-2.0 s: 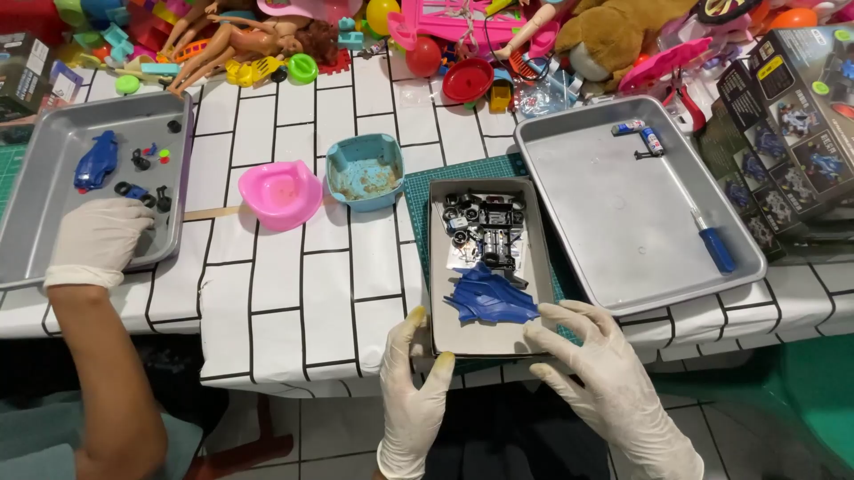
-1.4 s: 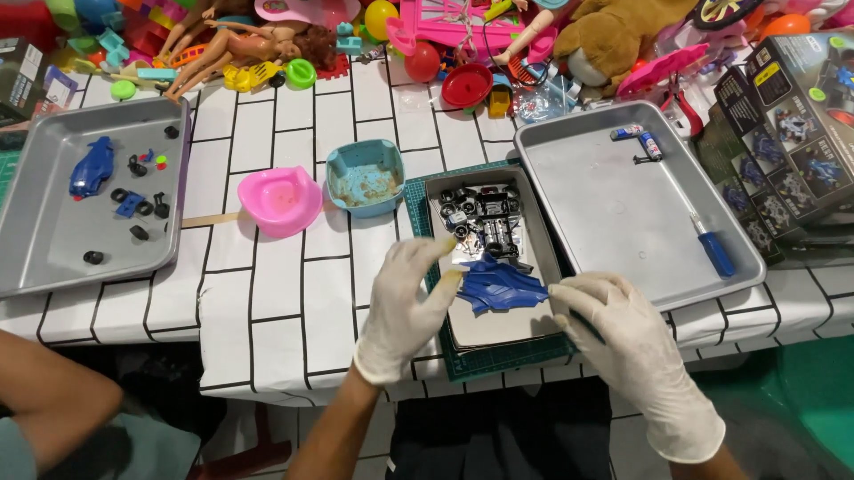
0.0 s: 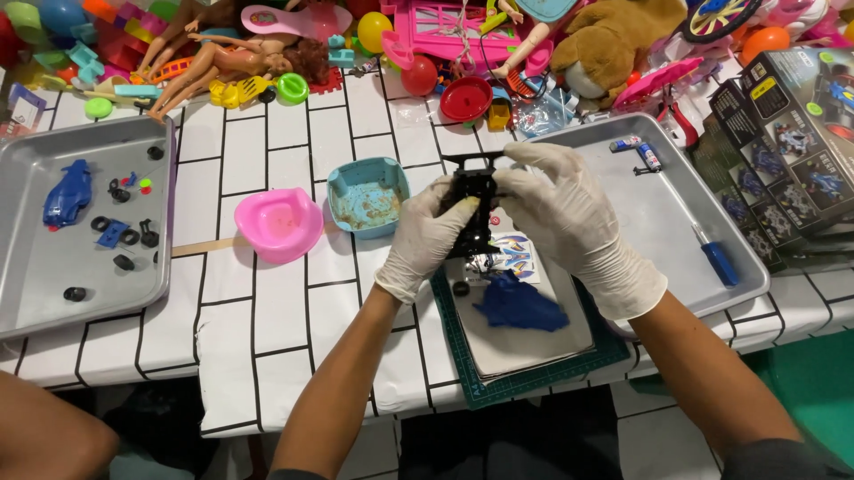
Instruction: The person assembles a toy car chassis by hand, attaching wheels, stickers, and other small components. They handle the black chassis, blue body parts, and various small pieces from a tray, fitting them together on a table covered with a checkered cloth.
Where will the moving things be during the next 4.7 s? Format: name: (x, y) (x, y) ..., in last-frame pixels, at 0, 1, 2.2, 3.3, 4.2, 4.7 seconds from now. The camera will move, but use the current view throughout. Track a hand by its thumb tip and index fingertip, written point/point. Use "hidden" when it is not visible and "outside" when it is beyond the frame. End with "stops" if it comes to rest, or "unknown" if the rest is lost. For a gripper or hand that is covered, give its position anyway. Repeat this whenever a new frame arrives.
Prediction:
black toy car chassis: (472, 203) (414, 173) (482, 195) (494, 213) stops
left hand: (480, 199)/(476, 180) (415, 166)/(409, 153) (485, 178)/(481, 155) (485, 201)/(478, 172) stops
right hand: (508, 195)/(493, 172) (473, 235)/(471, 230) (526, 146)/(514, 135) (493, 179)/(480, 178) (493, 186)/(481, 172) (495, 190)/(485, 182)

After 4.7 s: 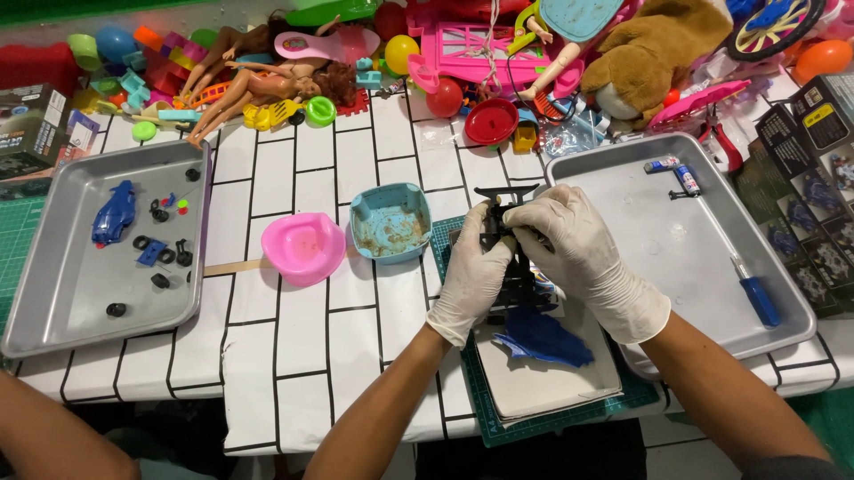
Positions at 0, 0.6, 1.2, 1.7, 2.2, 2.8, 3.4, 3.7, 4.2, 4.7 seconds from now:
black toy car chassis: (512, 249) (512, 249) (513, 250) (513, 250) (510, 246) (456, 213) (462, 213) (471, 219) (458, 213) (460, 211)
colorful sticker sheet: (539, 288) (539, 288) (539, 288) (539, 288) (539, 288) (539, 288) (539, 288) (539, 288) (539, 288) (518, 302)
left hand: (510, 234)/(500, 203) (514, 233)/(504, 205) (509, 232)/(500, 202) (511, 239)/(500, 205) (503, 233)/(491, 197) (447, 217)/(432, 184) (458, 215)/(440, 170) (471, 218)/(451, 173) (458, 207)/(432, 167) (458, 208)/(435, 167)
right hand: (517, 223)/(506, 217) (524, 216)/(503, 210) (534, 220)/(499, 211) (540, 219)/(502, 210) (525, 229)/(505, 202) (523, 294)/(512, 269) (541, 280)/(522, 271) (539, 298)/(541, 291) (547, 308)/(535, 298) (560, 286)/(544, 282)

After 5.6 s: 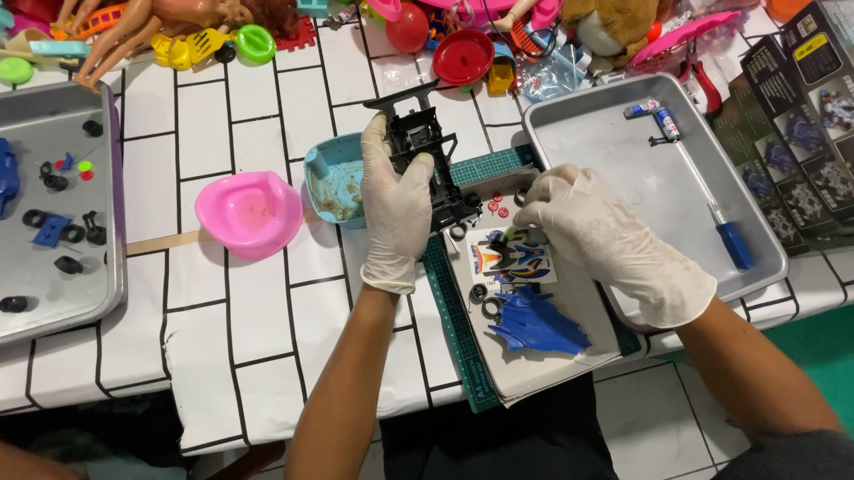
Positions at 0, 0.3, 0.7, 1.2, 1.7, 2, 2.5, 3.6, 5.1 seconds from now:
black toy car chassis: (426, 157) (430, 158) (427, 159) (427, 155) (424, 155) (418, 151) (417, 152) (408, 151) (488, 188)
blue toy car body shell: (539, 323) (539, 323) (539, 323) (530, 313) (531, 311) (552, 227) (534, 308) stops
left hand: (420, 162)/(384, 115) (425, 167)/(388, 121) (421, 166)/(386, 122) (422, 155)/(381, 117) (420, 155)/(381, 116) (415, 151)/(372, 115) (414, 152)/(369, 115) (406, 149)/(366, 108) (485, 176)/(464, 135)
right hand: (530, 254)/(513, 244) (513, 275)/(506, 273) (523, 260)/(521, 251) (530, 336)/(519, 299) (551, 308)/(526, 302) (575, 235)/(557, 207) (522, 250)/(501, 232) (496, 224)/(508, 212) (537, 177)/(532, 165)

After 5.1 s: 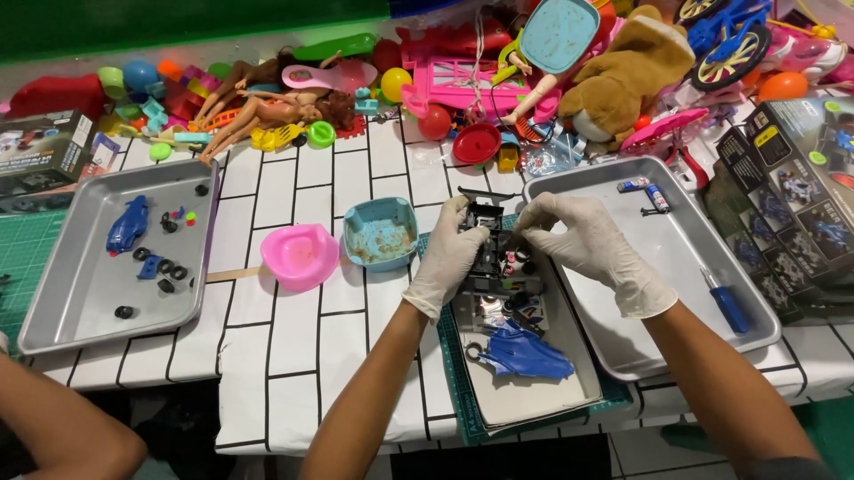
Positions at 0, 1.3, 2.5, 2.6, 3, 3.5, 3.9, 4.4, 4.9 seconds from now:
left hand: (481, 234)/(468, 202) (485, 241)/(468, 210) (489, 236)/(467, 207) (490, 238)/(469, 208) (490, 251)/(475, 209) stops
right hand: (518, 234)/(512, 224) (485, 232)/(482, 224) (495, 228)/(490, 223) (498, 230)/(494, 223) (506, 226)/(501, 225) (512, 230)/(505, 227) (509, 228)/(503, 228) (509, 234)/(503, 230) (510, 236)/(500, 227)

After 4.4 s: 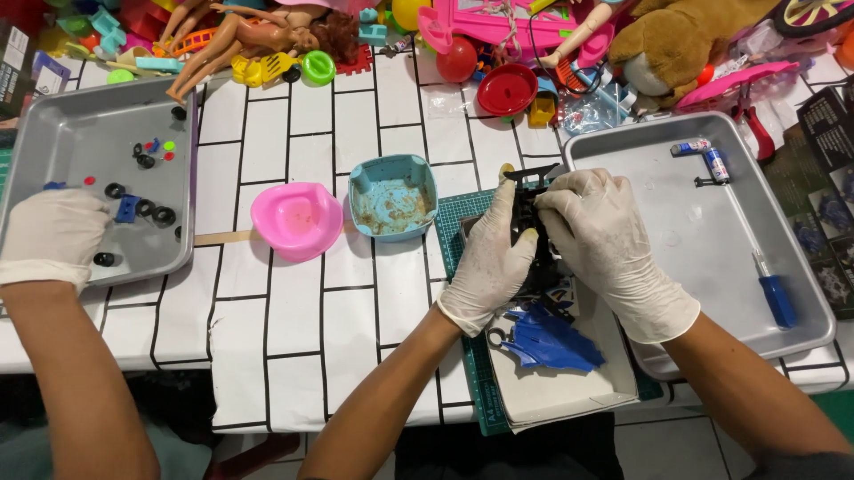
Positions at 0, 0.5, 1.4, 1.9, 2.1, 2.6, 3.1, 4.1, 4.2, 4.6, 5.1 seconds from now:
black toy car chassis: (534, 231) (533, 228) (532, 229) (530, 226) (530, 226) (528, 224) (531, 225) (512, 214) (497, 204) (425, 290) (414, 326)
small silver motor: hidden hidden hidden hidden hidden hidden hidden hidden hidden (556, 249) (617, 255)
left hand: (531, 233)/(511, 174) (525, 231)/(509, 172) (524, 228)/(508, 175) (518, 226)/(500, 172) (521, 224)/(502, 170) (518, 223)/(499, 171) (519, 227)/(502, 172) (509, 206)/(474, 161) (497, 205)/(465, 157) (444, 283)/(419, 221) (411, 319)/(384, 273)
right hand: (547, 208)/(543, 206) (548, 212)/(540, 202) (546, 211)/(543, 201) (538, 211)/(531, 200) (537, 208)/(532, 201) (537, 208)/(532, 198) (539, 210)/(538, 204) (586, 227)/(595, 205) (576, 262)/(574, 249) (571, 273)/(566, 258) (616, 271)/(603, 240)

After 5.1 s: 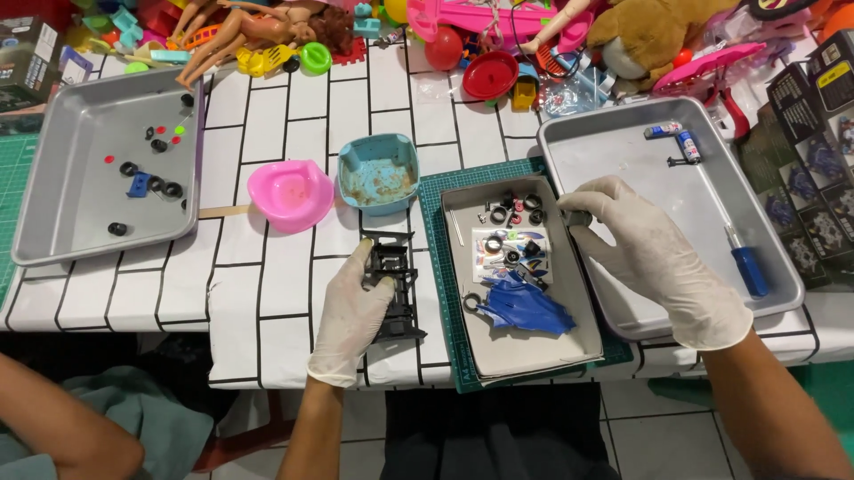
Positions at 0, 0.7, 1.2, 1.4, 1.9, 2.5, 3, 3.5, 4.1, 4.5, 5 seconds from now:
blue toy car body shell: (524, 305) (524, 305) (524, 305) (524, 305) (524, 305) (520, 305) (582, 195) (509, 311) stops
small silver motor: (576, 216) (571, 245) (502, 280) (504, 275) (482, 275) (479, 275) (467, 274) (463, 288) stops
left hand: (386, 279)/(365, 239) (444, 287)/(417, 250) (513, 277)/(517, 280) (504, 274)/(505, 266) (497, 274)/(494, 261) (485, 273)/(470, 242) (460, 270)/(455, 244) (455, 293)/(459, 272) stops
right hand: (576, 232)/(562, 202) (567, 263)/(559, 226) (517, 307)/(502, 273) (527, 296)/(516, 280) (504, 328)/(502, 306) (526, 338)/(506, 278) (592, 219)/(597, 146) (529, 293)/(507, 260) (534, 265)/(531, 249) (558, 251)/(556, 237) (521, 304)/(525, 294)

